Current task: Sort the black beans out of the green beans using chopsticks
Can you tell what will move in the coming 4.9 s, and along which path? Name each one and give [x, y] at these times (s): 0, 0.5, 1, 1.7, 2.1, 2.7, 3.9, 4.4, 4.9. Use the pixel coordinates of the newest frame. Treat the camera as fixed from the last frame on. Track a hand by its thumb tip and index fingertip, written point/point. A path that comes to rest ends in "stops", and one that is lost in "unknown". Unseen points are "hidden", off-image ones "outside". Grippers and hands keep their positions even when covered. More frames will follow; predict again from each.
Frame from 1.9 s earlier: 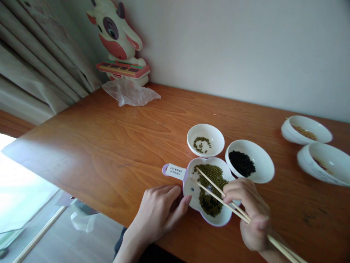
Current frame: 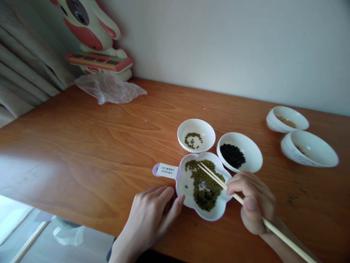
pair of wooden chopsticks: [246, 205] [249, 205] [249, 203] [255, 204] [250, 207] [249, 205] [273, 198] [270, 199] [263, 199]
right hand: [244, 198]/[230, 199] [247, 191]/[230, 197] [247, 189]/[229, 195] [272, 205]/[238, 197] [261, 206]/[230, 199] [260, 203]/[228, 197] [322, 213]/[254, 194] [284, 185]/[240, 191] [276, 187]/[237, 193]

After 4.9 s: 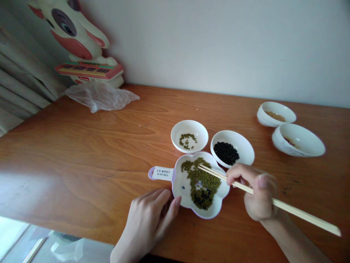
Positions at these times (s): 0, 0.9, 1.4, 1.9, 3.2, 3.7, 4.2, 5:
pair of wooden chopsticks: [254, 192] [249, 193] [264, 195] [268, 194] [251, 193] [252, 195] [247, 194] [243, 192]
right hand: [263, 179]/[231, 190] [250, 178]/[228, 188] [301, 196]/[241, 189] [296, 186]/[247, 192] [263, 182]/[230, 189] [265, 185]/[230, 192] [254, 181]/[227, 191] [238, 176]/[224, 186]

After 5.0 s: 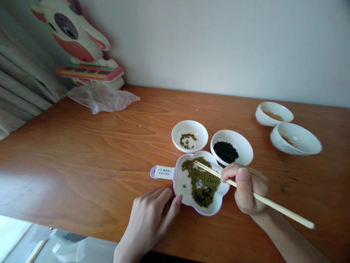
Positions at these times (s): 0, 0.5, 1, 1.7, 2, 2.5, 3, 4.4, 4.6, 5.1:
pair of wooden chopsticks: [242, 188] [242, 191] [231, 194] [227, 192] [225, 192] [226, 193] [233, 195] [231, 193] [235, 195] [247, 179]
right hand: [237, 173]/[224, 184] [241, 177]/[224, 187] [223, 181]/[215, 192] [218, 180]/[209, 188] [216, 182]/[208, 188] [220, 183]/[209, 190] [233, 185]/[214, 191] [234, 181]/[213, 190] [244, 187]/[215, 193] [275, 174]/[227, 170]

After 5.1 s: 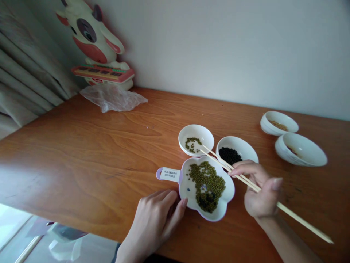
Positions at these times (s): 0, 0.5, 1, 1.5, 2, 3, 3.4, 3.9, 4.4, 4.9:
pair of wooden chopsticks: [255, 187] [257, 184] [269, 194] [267, 205] [266, 206] [262, 207] [261, 210] [260, 212] stops
right hand: [283, 184]/[233, 176] [245, 175]/[241, 184] [289, 168]/[255, 200] [283, 187]/[257, 216] [292, 195]/[255, 213] [281, 204]/[249, 214] [277, 206]/[248, 215] [260, 207]/[238, 215] [280, 216]/[240, 217] [257, 205]/[239, 215]

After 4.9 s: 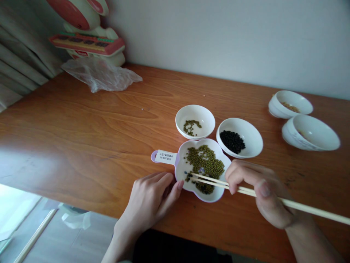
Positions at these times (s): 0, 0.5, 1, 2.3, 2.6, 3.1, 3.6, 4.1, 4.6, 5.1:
pair of wooden chopsticks: [259, 194] [263, 194] [262, 194] [272, 194] [264, 196] [264, 198] [308, 188] [300, 193] [262, 197] [258, 200]
right hand: [260, 188]/[237, 197] [285, 194]/[241, 199] [267, 185]/[238, 198] [318, 194]/[248, 199] [282, 191]/[237, 197] [274, 191]/[238, 200] outside/[271, 181] [335, 201]/[262, 181] [284, 196]/[235, 199] [276, 197]/[232, 202]

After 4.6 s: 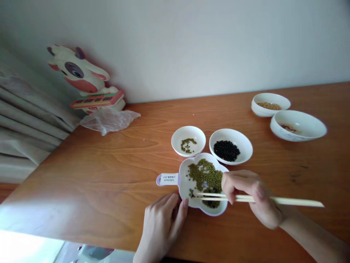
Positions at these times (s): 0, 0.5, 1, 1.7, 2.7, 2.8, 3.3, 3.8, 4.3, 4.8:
pair of wooden chopsticks: [252, 199] [249, 202] [276, 192] [278, 190] [270, 196] [273, 192] [302, 187] [269, 194] [263, 197] [282, 195]
right hand: [261, 193]/[235, 206] [255, 196]/[232, 209] [314, 207]/[252, 192] [297, 179]/[258, 202] [280, 185]/[251, 206] [308, 186]/[257, 200] [334, 188]/[264, 178] [269, 184]/[249, 204] [262, 190]/[244, 206] [324, 208]/[259, 194]

